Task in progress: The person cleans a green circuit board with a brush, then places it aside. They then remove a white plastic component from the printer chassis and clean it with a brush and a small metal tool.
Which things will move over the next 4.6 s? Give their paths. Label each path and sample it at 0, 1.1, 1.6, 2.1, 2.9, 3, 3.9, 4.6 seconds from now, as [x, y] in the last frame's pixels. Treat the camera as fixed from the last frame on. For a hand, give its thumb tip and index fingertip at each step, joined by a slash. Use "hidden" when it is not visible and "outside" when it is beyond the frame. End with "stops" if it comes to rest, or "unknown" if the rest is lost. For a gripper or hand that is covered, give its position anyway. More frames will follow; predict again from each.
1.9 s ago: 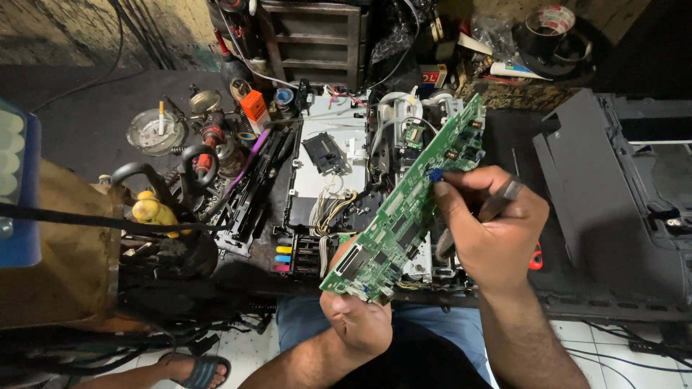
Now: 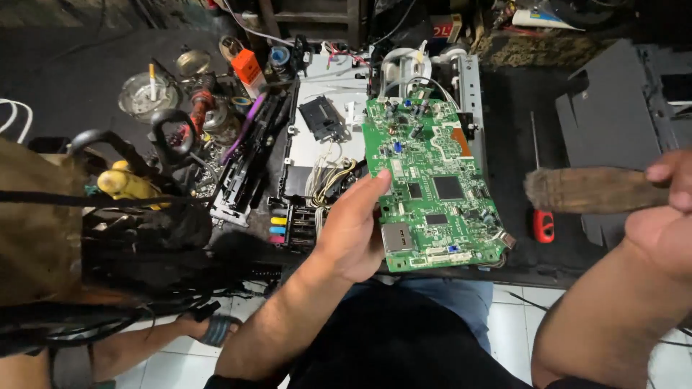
green circuit board: [428, 182] [406, 143] [411, 160] [370, 111] [346, 115] [339, 109] [301, 113] [313, 122]
wooden-handled brush: hidden [544, 203] [528, 182] [416, 260] [436, 253] [453, 232] [455, 263] [435, 256]
left hand: [387, 172]/[395, 193] [380, 185]/[391, 165] [362, 174]/[353, 207] [337, 164]/[341, 195] [302, 177]/[335, 178] [296, 181]/[299, 145] [287, 192]/[279, 180] [294, 189]/[317, 184]

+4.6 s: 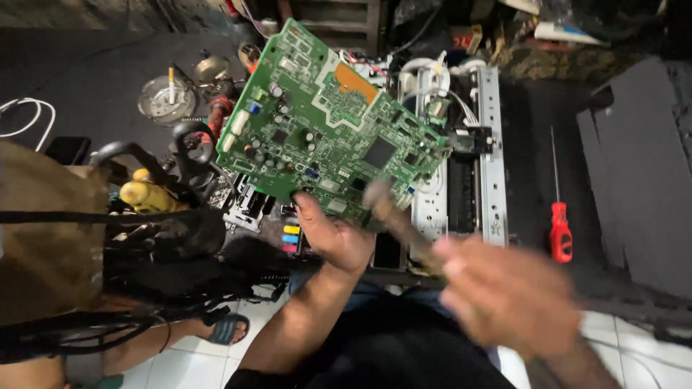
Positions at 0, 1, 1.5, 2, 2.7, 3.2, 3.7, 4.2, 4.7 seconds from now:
green circuit board: [327, 130] [327, 145] [349, 138] [342, 126] [321, 118] [295, 122] [300, 126] [401, 147] [464, 178]
wooden-handled brush: [449, 270] [454, 278] [547, 242] [506, 239] [461, 268] [618, 219] [552, 202] [541, 201] [541, 201]
left hand: [306, 197]/[329, 191] [342, 224]/[317, 228] [308, 182]/[315, 217] [301, 177]/[310, 211] [300, 200]/[284, 167] [270, 180]/[270, 143] [272, 191]/[253, 178] [401, 219]/[385, 206] [443, 249]/[431, 281]
right hand: [435, 284]/[443, 262] [444, 279]/[453, 265] [519, 246]/[528, 228] [499, 253]/[508, 245] [462, 290]/[463, 260] [602, 229]/[603, 211] [546, 262]/[571, 207] [444, 284]/[571, 167] [468, 272]/[573, 165]

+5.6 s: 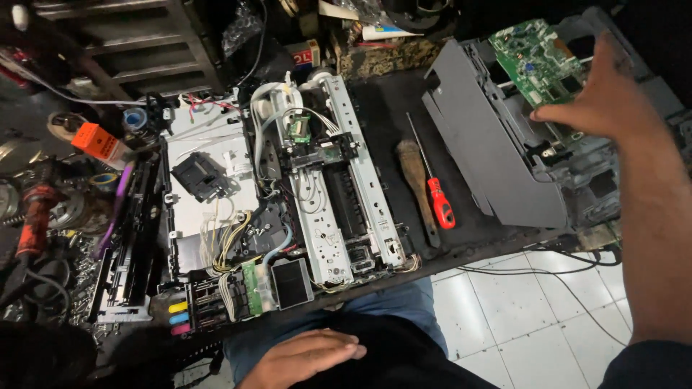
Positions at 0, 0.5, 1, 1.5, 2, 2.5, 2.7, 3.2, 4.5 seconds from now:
green circuit board: [543, 73] hidden hidden hidden hidden hidden hidden [543, 97] [543, 97]
open printer chassis: [279, 197] [279, 197] [279, 197] [279, 197] [279, 197] [289, 199] [285, 207] [278, 202] [278, 213]
left hand: outside/[357, 343] outside/[290, 342] [148, 359]/[155, 335] [153, 388]/[115, 363] [214, 346]/[183, 317] [234, 355]/[238, 357] [236, 369]/[245, 369] [207, 381]/[199, 335] [181, 275]/[178, 262]

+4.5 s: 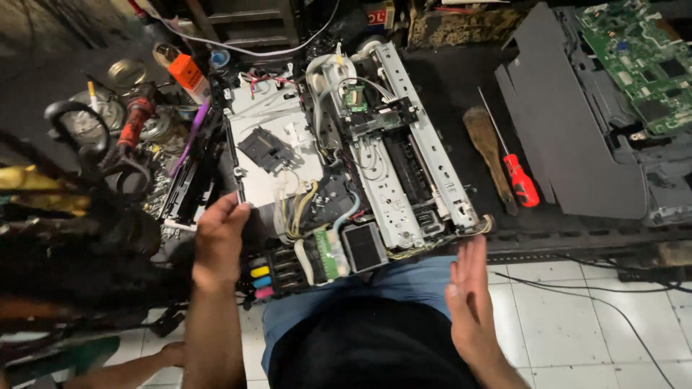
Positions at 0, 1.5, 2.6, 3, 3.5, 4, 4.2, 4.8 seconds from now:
open printer chassis: [337, 168] [370, 185] [354, 195] [356, 186] [352, 176] [361, 179] [360, 181] [356, 170]
left hand: [246, 205]/[243, 196] [313, 264]/[300, 256] [379, 309]/[385, 325] [377, 297]/[388, 292] [402, 359]/[428, 338] [286, 382]/[308, 363] [291, 382]/[308, 353] [299, 328]/[303, 323]
right hand: [454, 285]/[483, 240] [441, 280]/[443, 255] [481, 231]/[473, 202] [484, 202]/[474, 188] [484, 185]/[471, 180] [482, 183]/[480, 188] [492, 183]/[490, 195] [500, 178]/[495, 167]

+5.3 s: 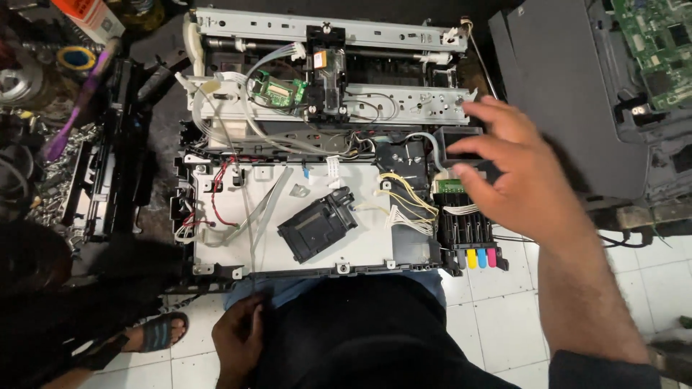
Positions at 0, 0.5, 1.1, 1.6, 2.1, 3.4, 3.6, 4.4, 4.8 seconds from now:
left hand: [257, 308]/[261, 297] [250, 339]/[261, 312] [432, 190]/[454, 177] [398, 125]/[414, 140] [413, 133]/[427, 146] [426, 147]/[433, 155] [427, 145]/[436, 153] [435, 165]/[455, 136] [423, 226]/[436, 195]
right hand: [463, 168]/[453, 154] [501, 190]/[500, 170] [458, 276]/[502, 207] [483, 249]/[484, 224] [490, 250]/[481, 225] [494, 240]/[480, 230] [495, 247]/[480, 229] [488, 244]/[488, 228] [492, 239]/[496, 213]

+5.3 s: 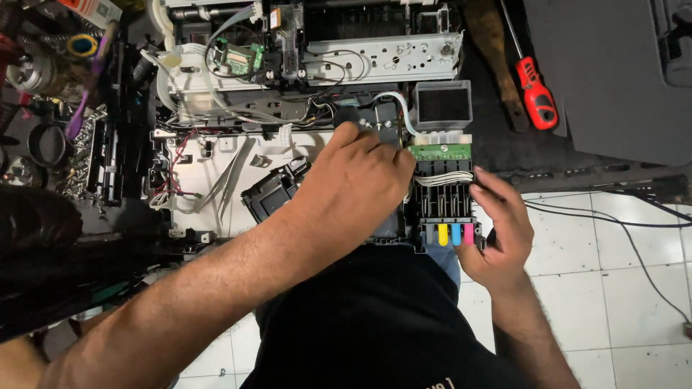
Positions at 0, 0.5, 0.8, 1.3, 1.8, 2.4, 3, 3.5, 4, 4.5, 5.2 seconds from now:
left hand: [377, 167]/[386, 178] [370, 189]/[380, 189] [395, 176]/[397, 179] [405, 171]/[402, 164] [396, 161]/[405, 166] [391, 154]/[414, 167] [373, 169]/[389, 174] [384, 207]/[376, 184] [453, 259]/[427, 211] [482, 217]/[469, 207] [489, 217]/[478, 213]
right hand: [468, 217]/[473, 187] [465, 223]/[473, 186] [466, 222]/[475, 187] [466, 229]/[472, 194] [474, 225]/[467, 199] [456, 230]/[467, 197] [460, 234]/[468, 203] [462, 235]/[468, 208] [523, 253]/[544, 161] [511, 226]/[570, 181] [474, 242]/[486, 215]

